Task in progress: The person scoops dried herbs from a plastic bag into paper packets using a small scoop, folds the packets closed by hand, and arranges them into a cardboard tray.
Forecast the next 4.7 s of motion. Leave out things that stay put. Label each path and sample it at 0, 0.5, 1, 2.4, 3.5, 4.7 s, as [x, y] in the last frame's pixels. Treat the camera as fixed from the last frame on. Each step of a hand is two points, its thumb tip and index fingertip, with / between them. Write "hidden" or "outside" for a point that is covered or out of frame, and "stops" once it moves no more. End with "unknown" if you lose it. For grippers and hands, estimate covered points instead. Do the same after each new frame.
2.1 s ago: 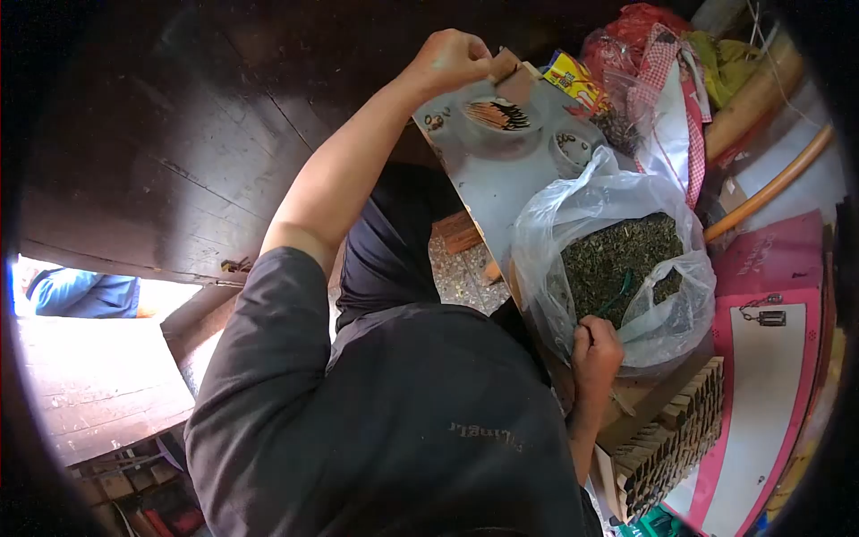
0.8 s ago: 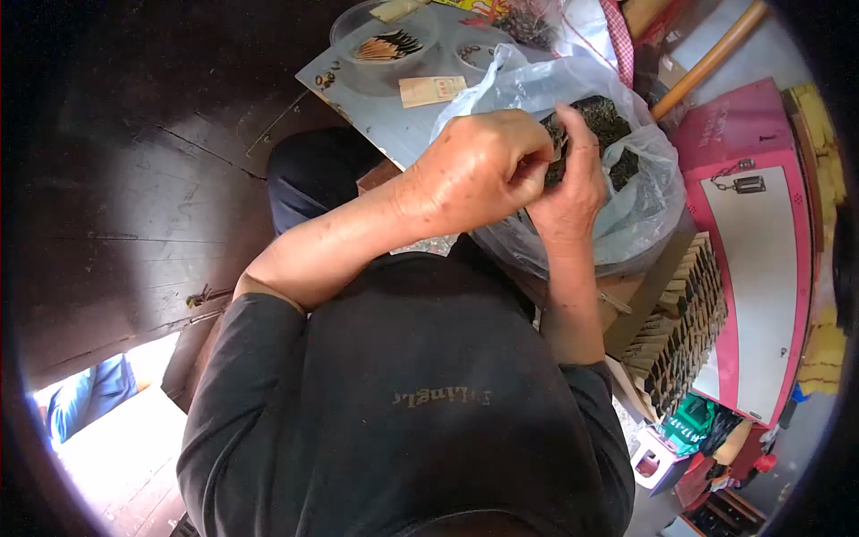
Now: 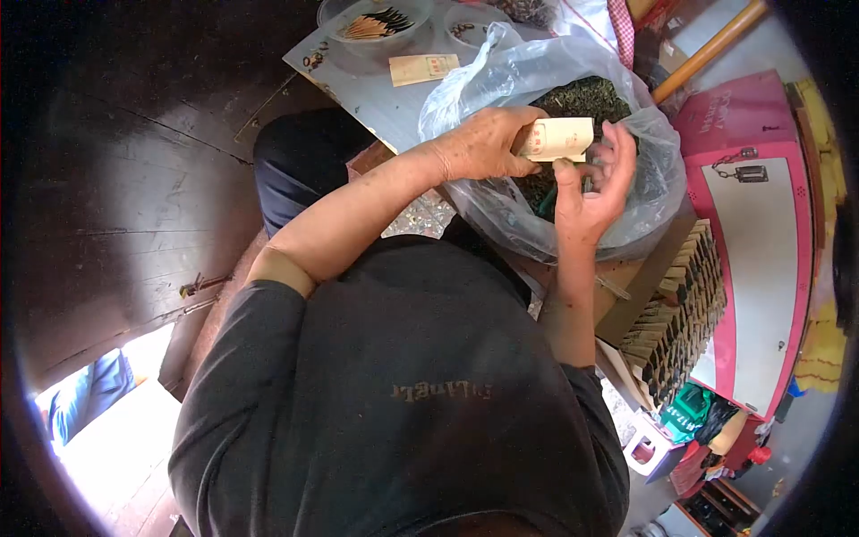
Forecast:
tan paper packet with red stamp: [560, 140] [552, 138] [552, 137] [561, 157] [552, 161] [546, 129]
green plastic spoon: [548, 200] [548, 200] [548, 200] [548, 200] hidden [605, 161]
left hand: [540, 170]/[548, 122] [531, 168]/[533, 120] [531, 164]/[527, 120] [547, 177]/[564, 154] [530, 179]/[557, 148] [543, 166]/[556, 124]
right hand: [553, 156]/[617, 126] [561, 157]/[586, 130] [568, 158]/[586, 139] [559, 165]/[557, 151] [531, 196]/[539, 159] [598, 155]/[595, 154]

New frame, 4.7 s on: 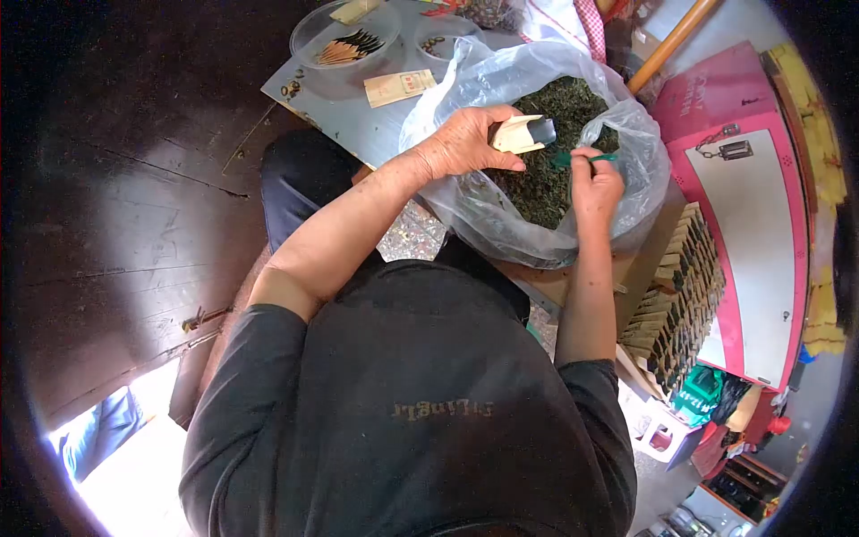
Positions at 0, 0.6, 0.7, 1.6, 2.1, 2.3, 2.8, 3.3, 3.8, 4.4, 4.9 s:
green plastic spoon: [585, 158] [593, 155] [605, 157] [609, 147] [599, 152] [627, 154] [594, 153] [581, 140] [628, 150] [624, 141] [582, 146]
right hand: [578, 154]/[575, 153] [589, 144]/[574, 145] [606, 147]/[590, 147] [614, 139]/[605, 135] [598, 143]/[586, 142] [630, 146]/[620, 143] [575, 139]/[569, 134] [560, 136]/[554, 138] [631, 140]/[624, 138] [624, 129]/[618, 123] [563, 138]/[555, 143]

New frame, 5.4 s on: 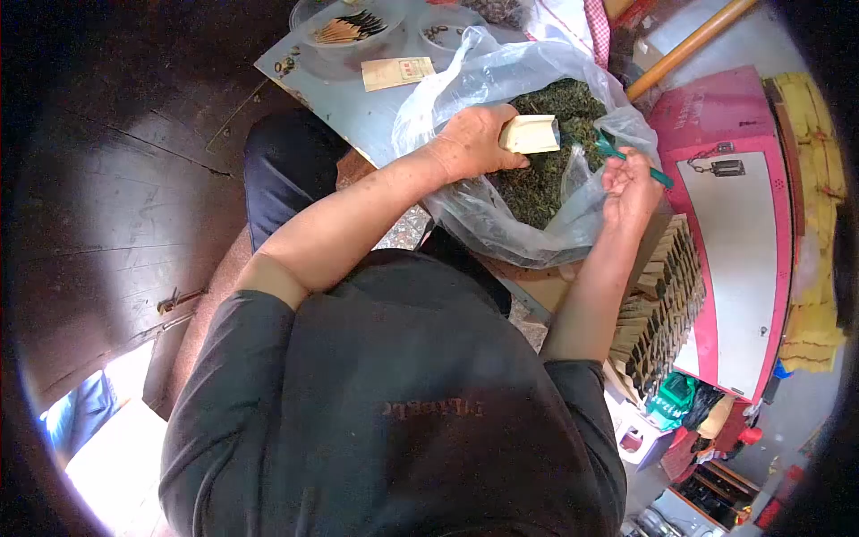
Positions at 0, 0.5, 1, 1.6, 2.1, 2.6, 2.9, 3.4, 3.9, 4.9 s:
tan paper packet with red stamp: [530, 134] [528, 136] [528, 133] [528, 135] [544, 129] [545, 142] [538, 145] [674, 256] [663, 297] [648, 288]
green plastic spoon: [629, 160] [607, 148] [575, 157] [604, 147] [561, 170] [524, 190] stops
left hand: [522, 163]/[514, 127] [523, 166]/[514, 126] [523, 164]/[512, 126] [521, 165]/[510, 128] [539, 165]/[529, 123] [544, 180]/[547, 135] [541, 164]/[542, 135] [557, 193]/[570, 149] [538, 187]/[557, 160] [539, 188]/[554, 165]
right hand: [631, 152]/[624, 147] [596, 139]/[591, 136] [558, 149]/[553, 150] [592, 135]/[586, 131] [550, 180]/[548, 171] [573, 152]/[577, 128] [574, 160]/[580, 140] [689, 271]/[694, 264] [679, 306]/[682, 302] [653, 294]/[659, 290]

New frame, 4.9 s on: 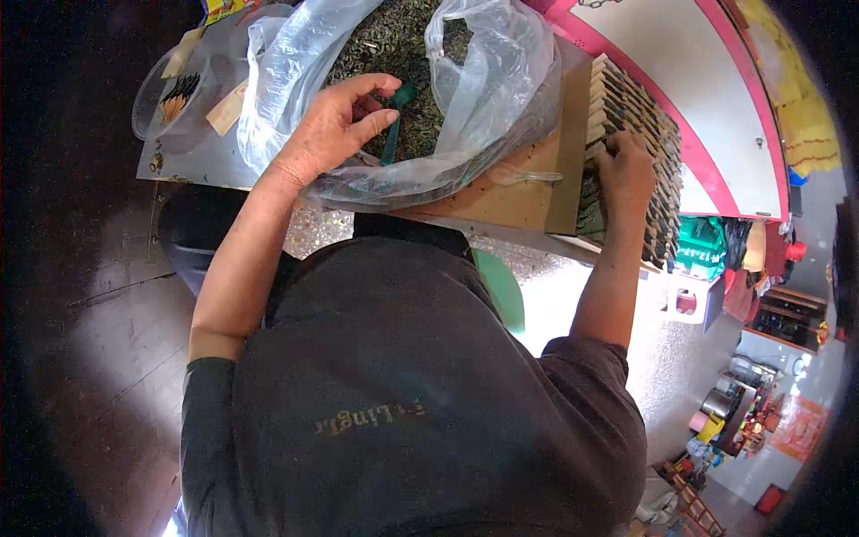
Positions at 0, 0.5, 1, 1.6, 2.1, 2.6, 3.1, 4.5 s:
tan paper packet with red stamp: [227, 109] [227, 109] [234, 103] [246, 96] [188, 110] [239, 108] [262, 102] [273, 100]
left hand: [392, 116]/[396, 84] [291, 103]/[287, 89] [214, 117]/[209, 122] [221, 119]/[217, 123] [166, 159]/[164, 167] [209, 147]/[205, 159] [220, 140]/[220, 154] [231, 139]/[235, 121]
right hand: [608, 151]/[613, 144] [587, 128]/[594, 113] [458, 107]/[458, 100] [431, 113]/[428, 106] [336, 98]/[327, 89] [263, 86]/[247, 60] [279, 74]/[268, 50] [301, 68]/[297, 53]

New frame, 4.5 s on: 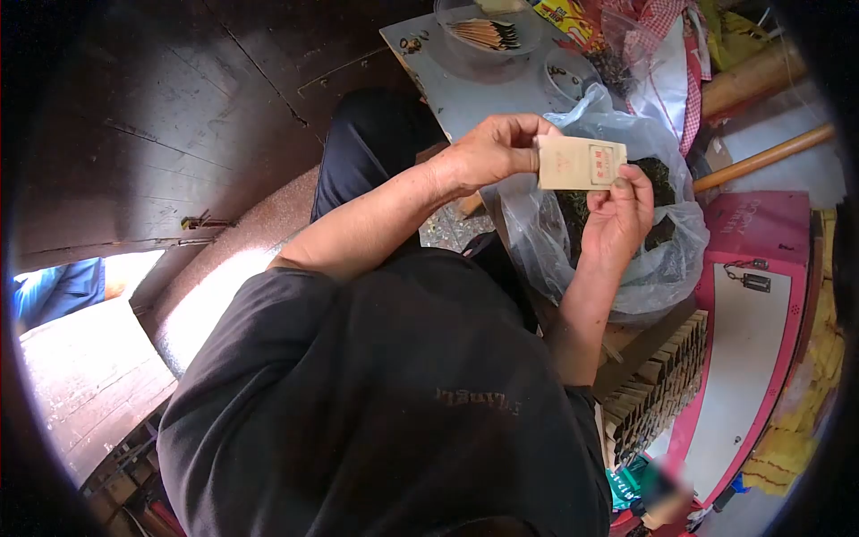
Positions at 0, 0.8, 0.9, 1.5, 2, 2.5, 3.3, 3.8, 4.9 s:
tan paper packet with red stamp: [581, 164] [624, 162] [624, 163] [623, 176] [626, 220] [617, 211] [608, 191] [606, 187] [612, 201]
green plastic spoon: [591, 245] [591, 245] [591, 245] [591, 245] [591, 245] [591, 245] [644, 241] [649, 229] [668, 258]
left hand: [555, 158]/[563, 149] [591, 168]/[599, 154] [596, 171]/[602, 154] [621, 214]/[624, 205] [595, 205]/[636, 181] [582, 232]/[612, 195] [583, 220]/[598, 179] stops
right hand: [622, 179]/[628, 167] [580, 209]/[588, 184] [592, 210]/[600, 185] [578, 223]/[603, 205] [589, 246]/[608, 214] [635, 256]/[645, 227] [637, 229]/[638, 224] [650, 227]/[645, 221] [676, 254]/[665, 244]

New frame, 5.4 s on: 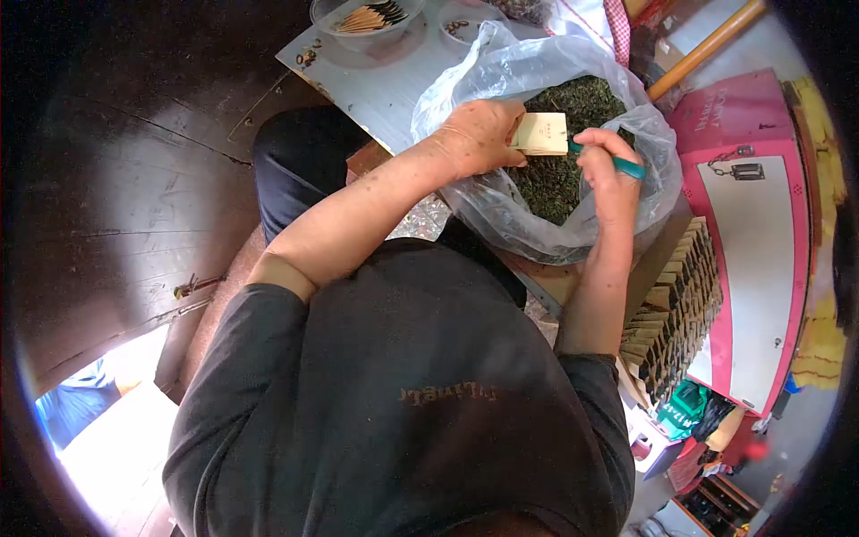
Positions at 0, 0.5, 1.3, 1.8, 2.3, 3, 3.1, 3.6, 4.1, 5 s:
tan paper packet with red stamp: [538, 134] [537, 130] [536, 131] [536, 133] [535, 131] [535, 135] [534, 135] [534, 134] [534, 135] [551, 121]
green plastic spoon: [604, 158] [593, 163] [631, 168] [614, 157] [591, 160] [604, 159] [600, 159] [579, 165] [628, 167] [547, 177]
left hand: [520, 162]/[510, 130] [519, 159]/[511, 122] [518, 159]/[510, 123] [519, 163]/[512, 124] [518, 161]/[511, 121] [519, 164]/[513, 124] [520, 164]/[513, 124] [517, 164]/[512, 123] [518, 162]/[510, 125] [538, 159]/[541, 111]
right hand: [587, 147]/[579, 139] [591, 156]/[588, 150] [632, 156]/[624, 150] [613, 152]/[606, 143] [577, 150]/[572, 145] [591, 146]/[582, 140] [585, 147]/[576, 140] [570, 158]/[562, 156] [635, 164]/[627, 159] [583, 171]/[581, 145]

